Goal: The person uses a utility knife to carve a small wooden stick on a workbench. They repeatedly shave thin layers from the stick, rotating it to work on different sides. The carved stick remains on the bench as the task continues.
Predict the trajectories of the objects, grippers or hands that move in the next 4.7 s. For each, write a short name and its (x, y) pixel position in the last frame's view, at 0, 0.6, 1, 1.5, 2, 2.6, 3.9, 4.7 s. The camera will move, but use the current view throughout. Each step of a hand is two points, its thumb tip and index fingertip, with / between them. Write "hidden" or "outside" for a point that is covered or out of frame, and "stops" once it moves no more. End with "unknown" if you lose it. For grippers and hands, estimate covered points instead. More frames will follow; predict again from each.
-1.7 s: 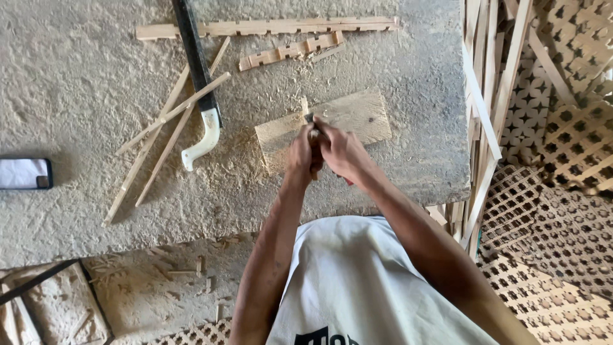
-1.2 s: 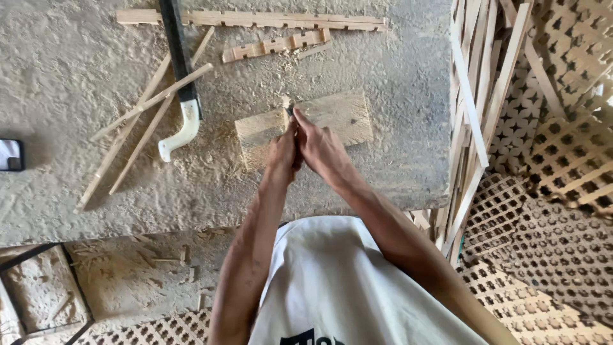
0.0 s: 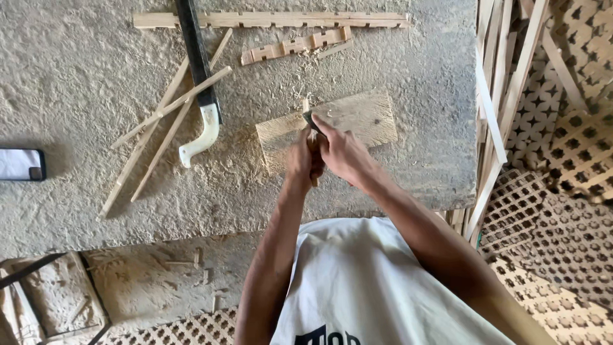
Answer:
red-handled carving knife: (329, 147) (328, 129) (333, 152) (332, 153) (338, 146) (339, 135) stops
left hand: (307, 121)/(311, 151) (312, 125)/(317, 156) (312, 128)/(311, 158) (305, 127)/(320, 154) (314, 117)/(323, 135) (323, 120)/(329, 145) (320, 116)/(322, 142) (325, 119)/(331, 142)
right hand: (322, 141)/(314, 118) (321, 117)/(312, 99) (326, 144)/(317, 123) (323, 140)/(314, 117) (334, 137)/(322, 113) (335, 131)/(326, 105) (332, 135)/(324, 107) (337, 135)/(329, 111)

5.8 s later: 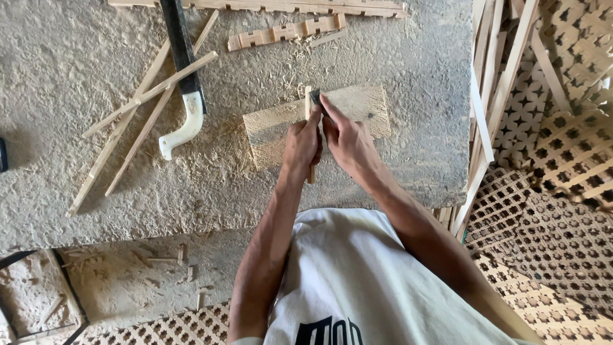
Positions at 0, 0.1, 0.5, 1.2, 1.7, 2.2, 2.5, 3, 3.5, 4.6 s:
small thin wooden stick: (309, 135) (310, 134) (312, 134) (311, 136) (312, 135) (328, 138) (322, 130) (315, 139) stops
red-handled carving knife: (333, 132) (334, 132) (334, 139) (334, 134) (332, 139) (347, 136) (353, 141) (342, 144) (337, 136) (335, 141)
left hand: (316, 110)/(320, 136) (316, 110)/(322, 135) (317, 107)/(326, 128) (317, 111)/(327, 136) (317, 114)/(325, 136) (336, 113)/(335, 141) (319, 108)/(332, 120) (321, 119)/(326, 135) (321, 118)/(324, 145) (316, 117)/(322, 141)
right hand: (327, 125)/(322, 98) (326, 125)/(320, 98) (325, 132)/(319, 107) (328, 126)/(322, 101) (326, 128)/(318, 102) (336, 121)/(333, 99) (347, 128)/(346, 106) (338, 134)/(330, 109) (333, 133)/(327, 106) (331, 140)/(324, 112)

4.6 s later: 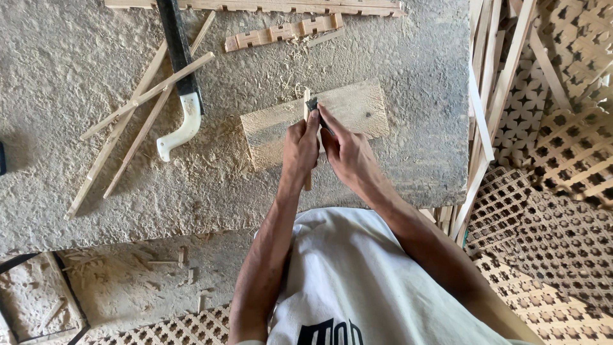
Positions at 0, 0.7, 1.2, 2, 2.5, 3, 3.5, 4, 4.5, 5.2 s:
small thin wooden stick: (307, 140) (306, 138) (304, 138) (305, 133) (305, 140) (290, 152) (293, 137) (293, 133) (294, 132) (298, 129)
red-handled carving knife: (331, 139) (329, 126) (331, 134) (354, 100) (354, 103) (362, 114) (329, 154) (322, 153) (322, 140) (321, 144)
left hand: (312, 116)/(319, 140) (312, 109)/(318, 138) (316, 112)/(314, 143) (313, 116)/(317, 142) (315, 133)/(314, 150) (291, 142)/(307, 147) (287, 124)/(304, 141) (293, 118)/(305, 138) (295, 114)/(306, 138) (301, 109)/(314, 130)
right hand: (327, 139)/(320, 110) (322, 121)/(315, 93) (328, 129)/(318, 101) (331, 96)/(343, 89) (326, 100)/(339, 89) (342, 108)/(350, 90) (320, 146)/(316, 118) (311, 143)/(305, 117) (315, 140)/(310, 114) (314, 138)/(308, 111)

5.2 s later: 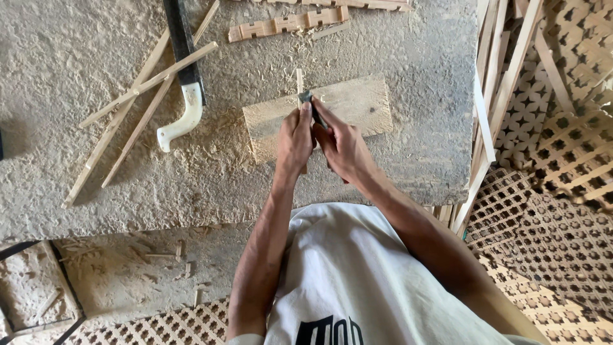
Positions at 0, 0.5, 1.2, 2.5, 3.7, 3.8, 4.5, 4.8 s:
left hand: (306, 102)/(318, 123) (309, 106)/(322, 130) (310, 109)/(320, 128) (318, 108)/(324, 129) (315, 112)/(326, 133) (316, 111)/(326, 134) (316, 114)/(325, 135) (315, 109)/(325, 128)

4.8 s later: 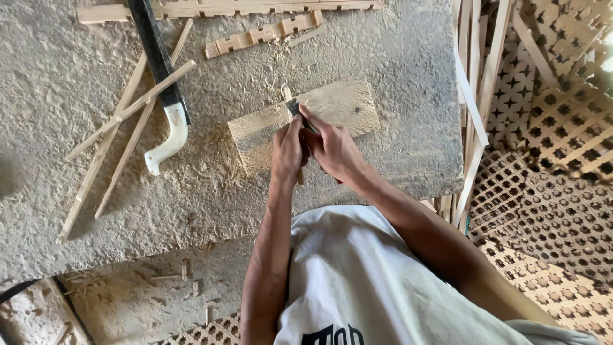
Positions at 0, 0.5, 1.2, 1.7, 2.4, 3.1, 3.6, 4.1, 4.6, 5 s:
red-handled carving knife: (316, 141) (320, 138) (319, 137) (321, 132) (324, 135) (322, 132) (322, 135) (342, 129) (323, 146) (320, 146)
right hand: (310, 134)/(301, 109) (314, 132)/(307, 108) (313, 129)/(304, 104) (317, 125)/(311, 101) (314, 125)/(306, 100) (315, 123)/(311, 102) (312, 127)/(308, 104) (332, 120)/(329, 95) (313, 136)/(308, 107) (314, 136)/(302, 109)

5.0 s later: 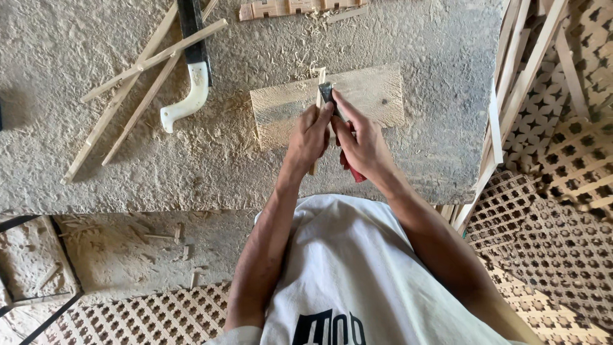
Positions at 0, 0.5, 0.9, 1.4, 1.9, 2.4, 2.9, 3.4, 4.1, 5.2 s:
red-handled carving knife: (342, 132) (340, 122) (341, 131) (338, 128) (339, 134) (338, 130) (349, 128) (341, 133) (338, 130) (356, 125)
left hand: (327, 105)/(336, 127) (329, 103)/(328, 134) (314, 101)/(328, 117) (324, 107)/(326, 127) (322, 104)/(328, 121) (329, 107)/(325, 136) (317, 103)/(334, 122) (326, 102)/(331, 118) (321, 100)/(327, 124) (325, 106)/(334, 118)
right hand: (338, 121)/(331, 90) (337, 111)/(332, 84) (338, 122)/(329, 95) (336, 119)/(328, 92) (333, 124)/(326, 96) (336, 127)/(329, 99) (342, 119)/(339, 90) (337, 120)/(329, 95) (331, 118)/(324, 93) (346, 119)/(351, 86)

